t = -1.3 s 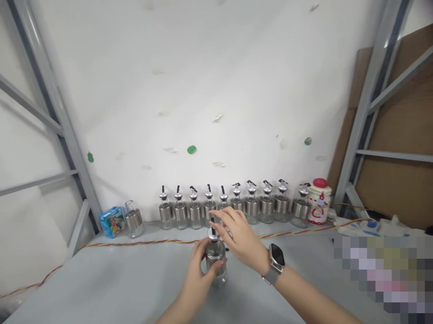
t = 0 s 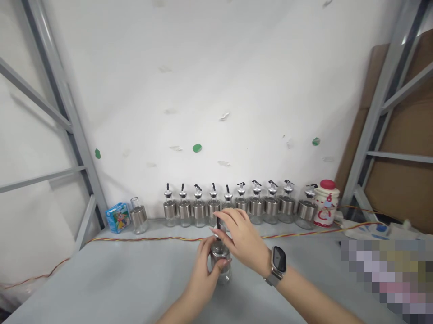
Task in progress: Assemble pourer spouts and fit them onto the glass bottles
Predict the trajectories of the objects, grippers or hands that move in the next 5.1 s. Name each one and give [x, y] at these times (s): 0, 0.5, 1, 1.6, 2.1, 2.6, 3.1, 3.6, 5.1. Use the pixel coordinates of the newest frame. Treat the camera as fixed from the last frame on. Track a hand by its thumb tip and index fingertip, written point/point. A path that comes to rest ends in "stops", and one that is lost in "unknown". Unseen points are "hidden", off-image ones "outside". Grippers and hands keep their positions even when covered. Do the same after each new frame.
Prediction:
glass bottle with steel sleeve: [221, 257] [221, 259] [221, 258] [222, 259] [221, 259] [219, 264] [220, 264] [224, 267] [153, 216]
chrome pourer spout: [219, 230] [220, 231] [219, 230] [220, 230] [220, 230] [218, 234] [219, 235] [228, 225] [245, 243]
black spout lever: [219, 222] [219, 223] [219, 222] [219, 223] [219, 223] [219, 226] [220, 227] [229, 220] hidden
left hand: [223, 258]/[219, 238] [222, 259]/[218, 237] [221, 259]/[219, 238] [222, 259]/[219, 237] [221, 259]/[218, 238] [228, 266]/[216, 241] [232, 266]/[214, 240] [237, 292]/[231, 260] [169, 215]/[156, 210]
right hand: [217, 230]/[214, 215] [215, 231]/[215, 216] [215, 230]/[214, 213] [215, 230]/[214, 216] [215, 232]/[216, 214] [211, 230]/[221, 233] [214, 230]/[222, 235] [219, 226]/[229, 240] [235, 248]/[243, 254]

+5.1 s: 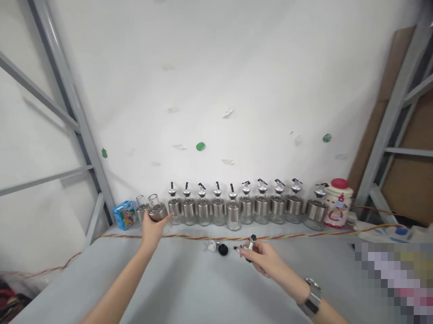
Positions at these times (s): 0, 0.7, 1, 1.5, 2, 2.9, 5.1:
chrome pourer spout: [250, 244] [253, 247] [255, 247] hidden hidden [200, 258] hidden
black spout stopper: [254, 238] [257, 241] [259, 241] [233, 251] [199, 265] [198, 271] hidden
left hand: [173, 214]/[160, 209] [165, 225]/[153, 215] [166, 218]/[159, 214] [197, 243]/[197, 235] [241, 295]/[251, 284] outside/[273, 304] [232, 279]/[236, 258]
right hand: [239, 248]/[248, 255] [242, 250]/[248, 256] [244, 246]/[251, 249] [230, 246]/[227, 241] [206, 259]/[202, 250] [206, 259]/[201, 252] unknown

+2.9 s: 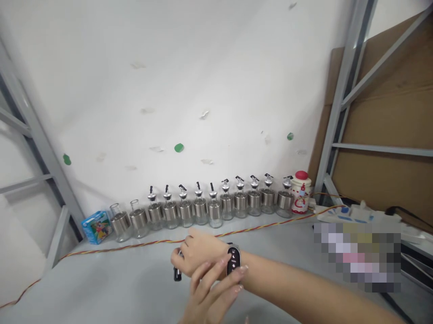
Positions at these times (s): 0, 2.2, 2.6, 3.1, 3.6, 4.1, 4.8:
chrome pourer spout: [179, 261] hidden [217, 250] [210, 255] [210, 255] [210, 258] [209, 262]
black spout stopper: [177, 274] hidden hidden hidden hidden hidden [215, 263]
left hand: [237, 311]/[242, 291] [206, 276]/[207, 255] [200, 262]/[198, 243] [209, 260]/[208, 249] [211, 260]/[209, 250] [203, 252]/[202, 260] [199, 248]/[203, 255]

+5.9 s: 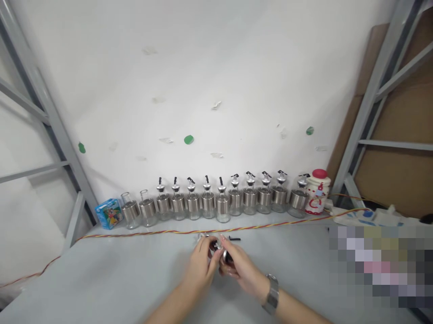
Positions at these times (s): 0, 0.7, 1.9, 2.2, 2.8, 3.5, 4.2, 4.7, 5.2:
chrome pourer spout: [224, 255] [222, 261] [222, 258] [210, 218] [233, 222] [223, 236] [223, 242] [223, 243] [218, 246]
black spout lever: hidden hidden hidden [206, 216] [194, 233] [193, 234] stops
black spout stopper: [229, 258] [227, 264] [226, 260] [214, 219] [238, 228] [232, 239] [227, 243] [227, 247] [222, 246]
left hand: [218, 249]/[220, 242] [214, 251]/[214, 243] [212, 249]/[214, 246] [199, 210]/[200, 216] [194, 225]/[190, 236] [220, 239]/[220, 234] [219, 233]/[220, 248] [219, 242]/[218, 248] [218, 234]/[214, 252]
right hand: [222, 236]/[222, 256] [218, 245]/[218, 259] [219, 244]/[219, 257] [210, 211]/[214, 221] [232, 210]/[229, 222] [224, 216]/[218, 240] [226, 231]/[228, 249] [222, 231]/[226, 250] [222, 235]/[228, 248]

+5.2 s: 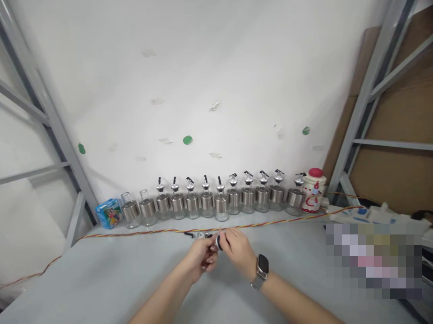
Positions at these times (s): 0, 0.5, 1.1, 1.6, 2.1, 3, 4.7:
chrome pourer spout: [216, 243] [221, 240] [210, 228] [225, 248] [227, 240] [243, 229] [235, 230]
black spout stopper: [220, 243] [225, 242] [243, 234] [239, 240] stops
left hand: [217, 232]/[213, 249] [217, 236]/[216, 244] [208, 228]/[211, 240] [220, 242]/[220, 255] unknown
right hand: [220, 233]/[226, 245] [223, 223]/[222, 244] [240, 226]/[245, 232] [223, 228]/[218, 240] [232, 228]/[226, 217] [244, 217]/[245, 227] unknown

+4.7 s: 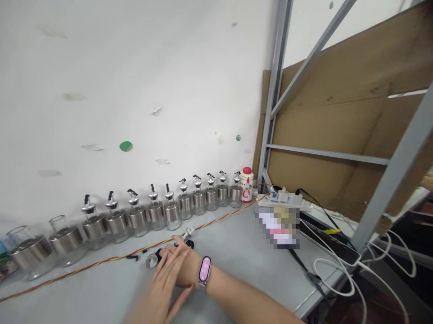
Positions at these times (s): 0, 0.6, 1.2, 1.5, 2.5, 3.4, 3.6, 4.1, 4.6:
glass bottle with steel sleeve: [173, 213] [171, 215] [134, 249] [150, 256] [121, 263] [171, 208] stops
chrome pourer spout with black lever: [169, 193] [168, 194] [148, 219] [152, 214] [140, 245] [117, 252] [125, 253] [129, 250] [134, 255]
left hand: [183, 286]/[186, 254] [144, 255]/[134, 237] [131, 263]/[126, 239] [154, 270]/[148, 248] [121, 266]/[137, 241] [129, 247]/[119, 236] [135, 248]/[124, 240] [137, 246]/[140, 245] [144, 248]/[145, 255]

